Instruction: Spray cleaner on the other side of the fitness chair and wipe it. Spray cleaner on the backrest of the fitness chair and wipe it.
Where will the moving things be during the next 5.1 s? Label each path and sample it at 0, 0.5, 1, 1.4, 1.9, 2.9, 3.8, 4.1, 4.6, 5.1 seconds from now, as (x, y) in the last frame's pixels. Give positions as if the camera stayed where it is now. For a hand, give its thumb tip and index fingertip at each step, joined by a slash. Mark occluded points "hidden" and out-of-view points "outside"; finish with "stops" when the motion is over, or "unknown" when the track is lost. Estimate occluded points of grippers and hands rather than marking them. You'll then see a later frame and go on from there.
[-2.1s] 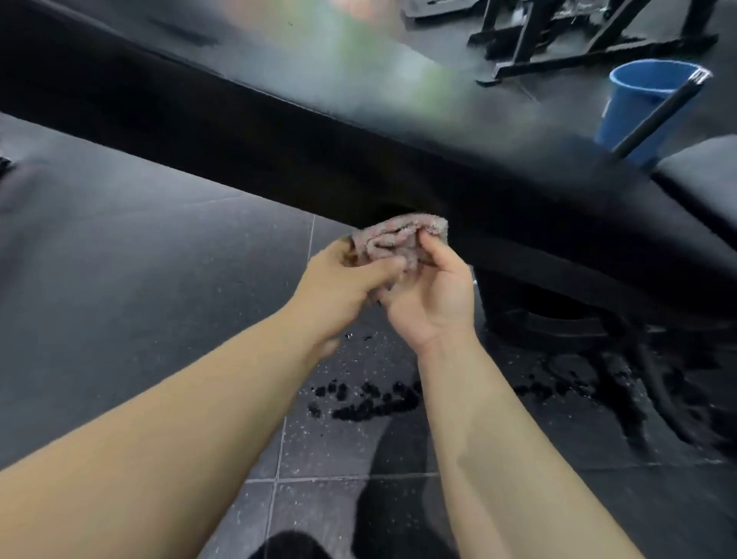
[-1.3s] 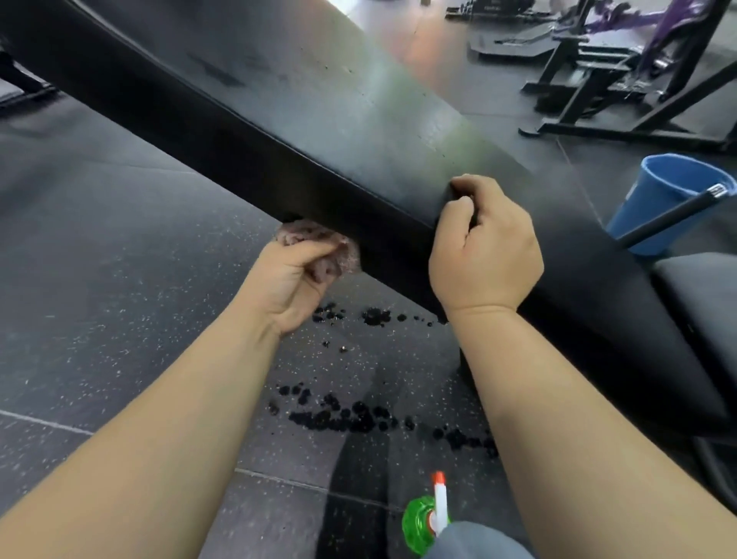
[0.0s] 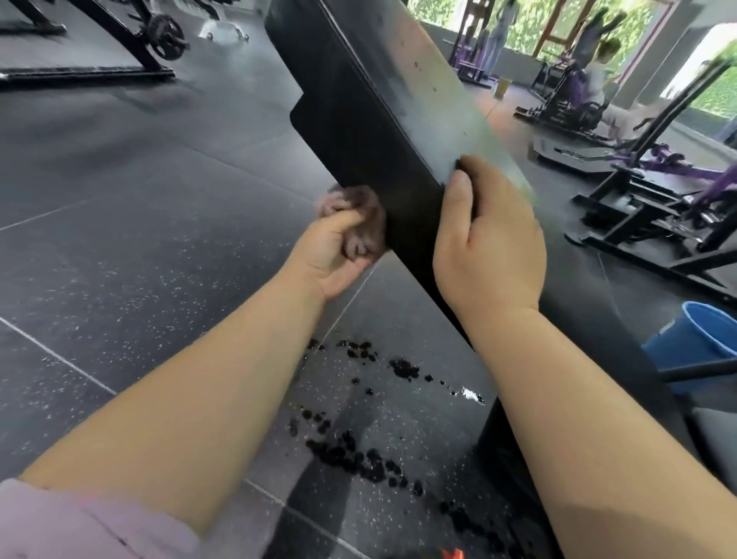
pink and grey striped cloth: (357, 219) (387, 240) (298, 131) (291, 121) (379, 232) (486, 385) (446, 505) (465, 514) outside outside
green spray bottle with white nozzle: (454, 554) (454, 554) (454, 554) (454, 554) (454, 554) (454, 554) (454, 554) (454, 554) outside outside
left hand: (373, 212)/(375, 195) (416, 272)/(418, 262) (315, 118)/(324, 110) (312, 120)/(315, 109) (419, 244)/(419, 236) (489, 399)/(501, 416) (454, 504)/(457, 501) (474, 516)/(473, 509) outside outside
right hand: (465, 171)/(452, 170) (439, 127)/(428, 150) (383, 44)/(387, 94) (380, 45)/(392, 76) (373, 68)/(391, 67) (549, 339)/(574, 300) outside outside outside outside

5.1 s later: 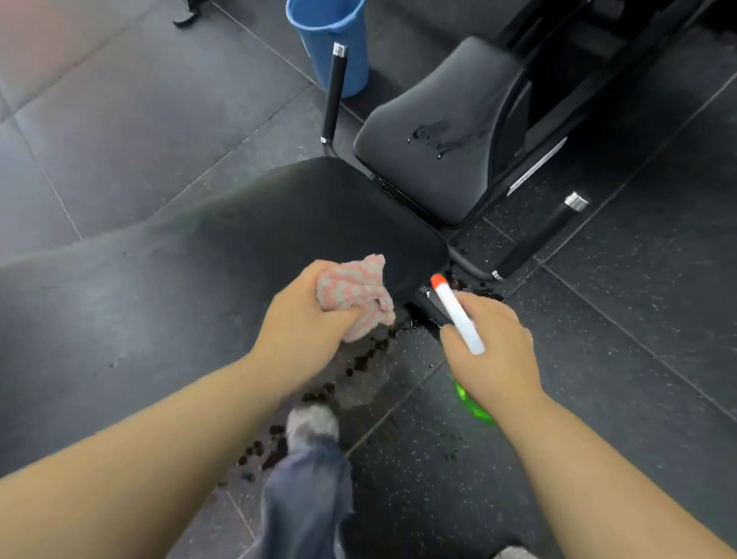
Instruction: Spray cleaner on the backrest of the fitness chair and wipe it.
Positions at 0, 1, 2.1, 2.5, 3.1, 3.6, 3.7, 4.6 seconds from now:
pink and grey striped cloth: (358, 294) (326, 223) (328, 226) (334, 221) (464, 275) (494, 292) (496, 282) (343, 170)
green spray bottle with white nozzle: (470, 369) (391, 235) (407, 226) (437, 262) (497, 341) (511, 350) (518, 336) (518, 336)
left hand: (367, 299)/(363, 284) (315, 207)/(324, 208) (316, 215)/(319, 217) (328, 206)/(331, 211) (464, 280)/(462, 266) (485, 290)/(500, 282) (482, 280)/(499, 270) (325, 183)/(328, 164)
right hand: (453, 327)/(455, 336) (375, 188)/(378, 194) (402, 190)/(405, 195) (438, 237)/(443, 226) (482, 354)/(519, 336) (510, 363)/(526, 361) (522, 358)/(542, 361) (338, 164)/(346, 166)

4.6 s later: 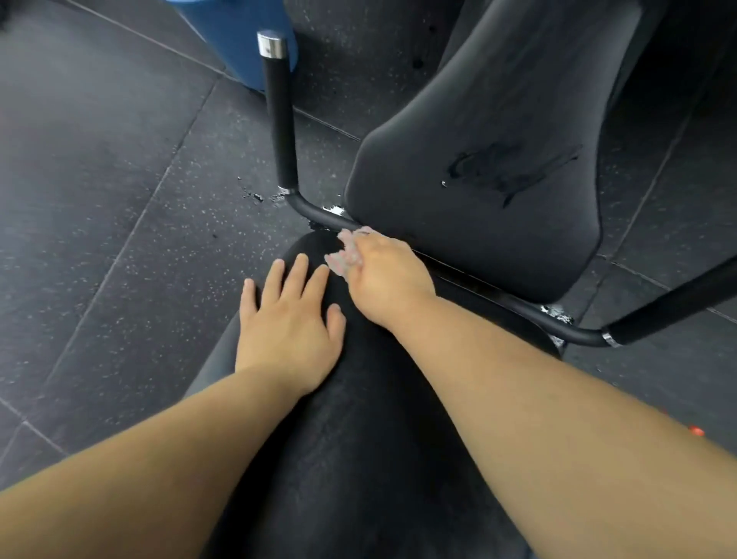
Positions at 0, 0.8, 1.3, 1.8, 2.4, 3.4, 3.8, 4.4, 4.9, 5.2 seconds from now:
pink and grey striped cloth: (344, 252) (363, 257) (350, 246) (489, 308) (337, 244) (375, 233) (314, 227) (399, 266) (527, 322) (398, 271)
left hand: (332, 301)/(320, 257) (333, 297)/(318, 252) (331, 296)/(319, 254) (332, 298)/(320, 257) (333, 300)/(319, 258) (335, 300)/(321, 260) (332, 298)/(319, 256) (331, 299)/(319, 259) (332, 302)/(321, 267) (414, 343)/(398, 251)
right hand: (336, 252)/(343, 240) (370, 249)/(362, 259) (343, 227)/(364, 279) (481, 289)/(513, 330) (342, 244)/(340, 242) (401, 243)/(390, 233) (334, 228)/(325, 224) (420, 294)/(404, 270) (538, 304)/(550, 312) (400, 260)/(392, 258)

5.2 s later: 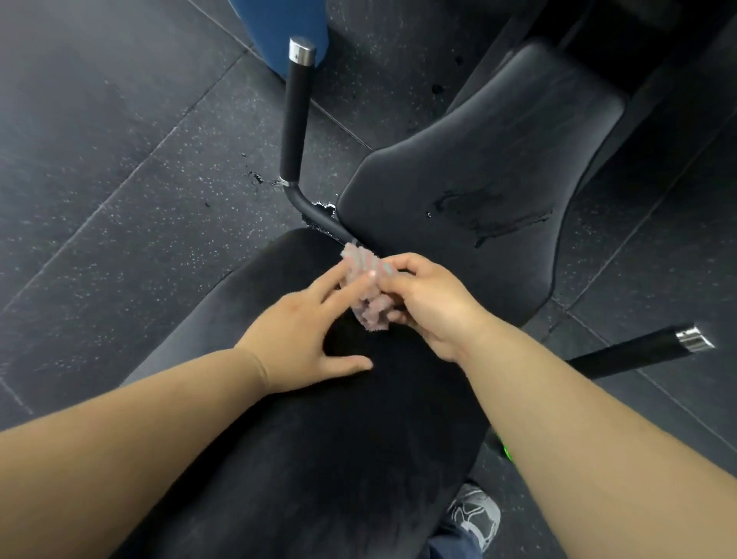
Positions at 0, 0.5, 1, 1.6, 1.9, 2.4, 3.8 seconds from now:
pink and grey striped cloth: (371, 286) (332, 197) (359, 231) (403, 280) (401, 277) (446, 256) (352, 239)
left hand: (371, 353)/(375, 269) (339, 227)/(332, 188) (359, 243)/(344, 235) (397, 297)/(424, 269) (395, 266)/(400, 243) (439, 289)/(427, 270) (356, 268)/(367, 258)
right hand: (375, 278)/(368, 273) (428, 212)/(421, 239) (430, 216)/(422, 242) (418, 298)/(400, 254) (422, 284)/(438, 269) (463, 262)/(445, 232) (447, 287)/(440, 296)

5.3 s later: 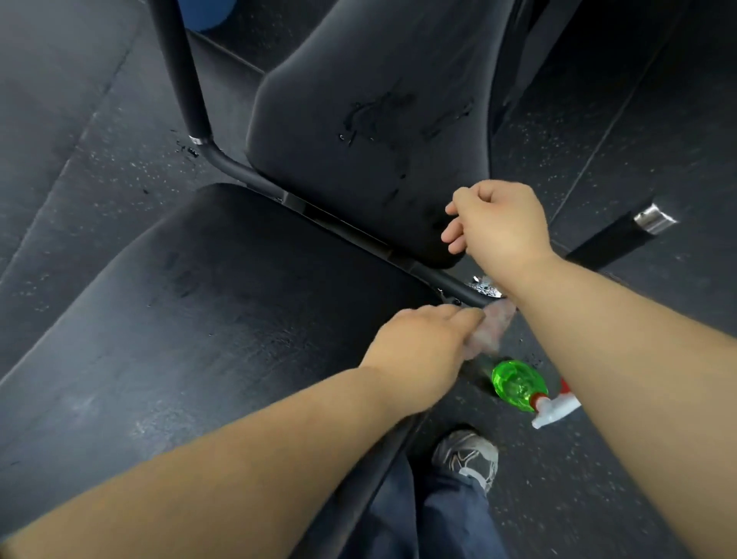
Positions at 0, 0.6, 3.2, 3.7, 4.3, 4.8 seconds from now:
pink and grey striped cloth: (491, 326) (247, 134) (479, 284) (389, 232) (264, 155) (420, 255)
left hand: (465, 346)/(476, 315) (226, 149)/(232, 148) (476, 309)/(460, 293) (352, 211)/(368, 205) (261, 185)/(233, 163) (410, 273)/(399, 254)
right hand: (464, 198)/(447, 217) (396, 140)/(390, 161) (471, 178)/(473, 204) (471, 179)/(467, 202) (398, 153)/(398, 175) (483, 188)/(476, 210)

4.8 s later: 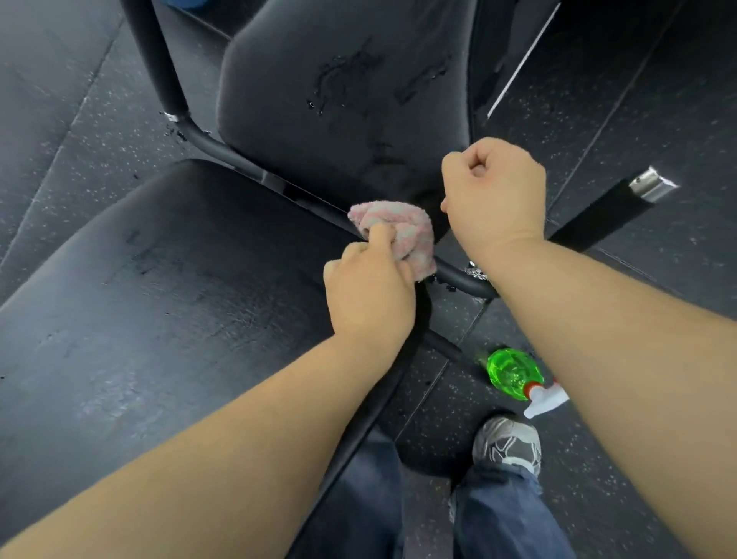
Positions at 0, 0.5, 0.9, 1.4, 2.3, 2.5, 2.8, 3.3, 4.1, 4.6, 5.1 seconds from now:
pink and grey striped cloth: (398, 233) (458, 277) (245, 43) (330, 195) (529, 384) (524, 373) (526, 348) (263, 198) (249, 274) (434, 308) (418, 305)
green spray bottle with white nozzle: (521, 379) (521, 379) (521, 379) (521, 379) (521, 379) (521, 379) (516, 366) (427, 337) (456, 299) (493, 374) (468, 339)
left hand: (386, 252)/(376, 232) (430, 266)/(452, 247) (223, 67)/(234, 14) (325, 203)/(349, 170) (525, 349)/(545, 352) (520, 339)/(536, 341) (523, 314)/(543, 315) (210, 144)/(243, 134) (206, 238)/(234, 223) (409, 279)/(432, 271) (387, 268)/(411, 260)
right hand: (461, 156)/(456, 182) (560, 164)/(550, 195) (384, 146)/(388, 171) (387, 174)/(379, 198) (522, 420)/(588, 374) (510, 387)/(556, 340) (531, 360)/(557, 332) (365, 243)/(379, 236) (409, 191)/(417, 177) (488, 337)/(487, 307) (470, 301)/(481, 279)

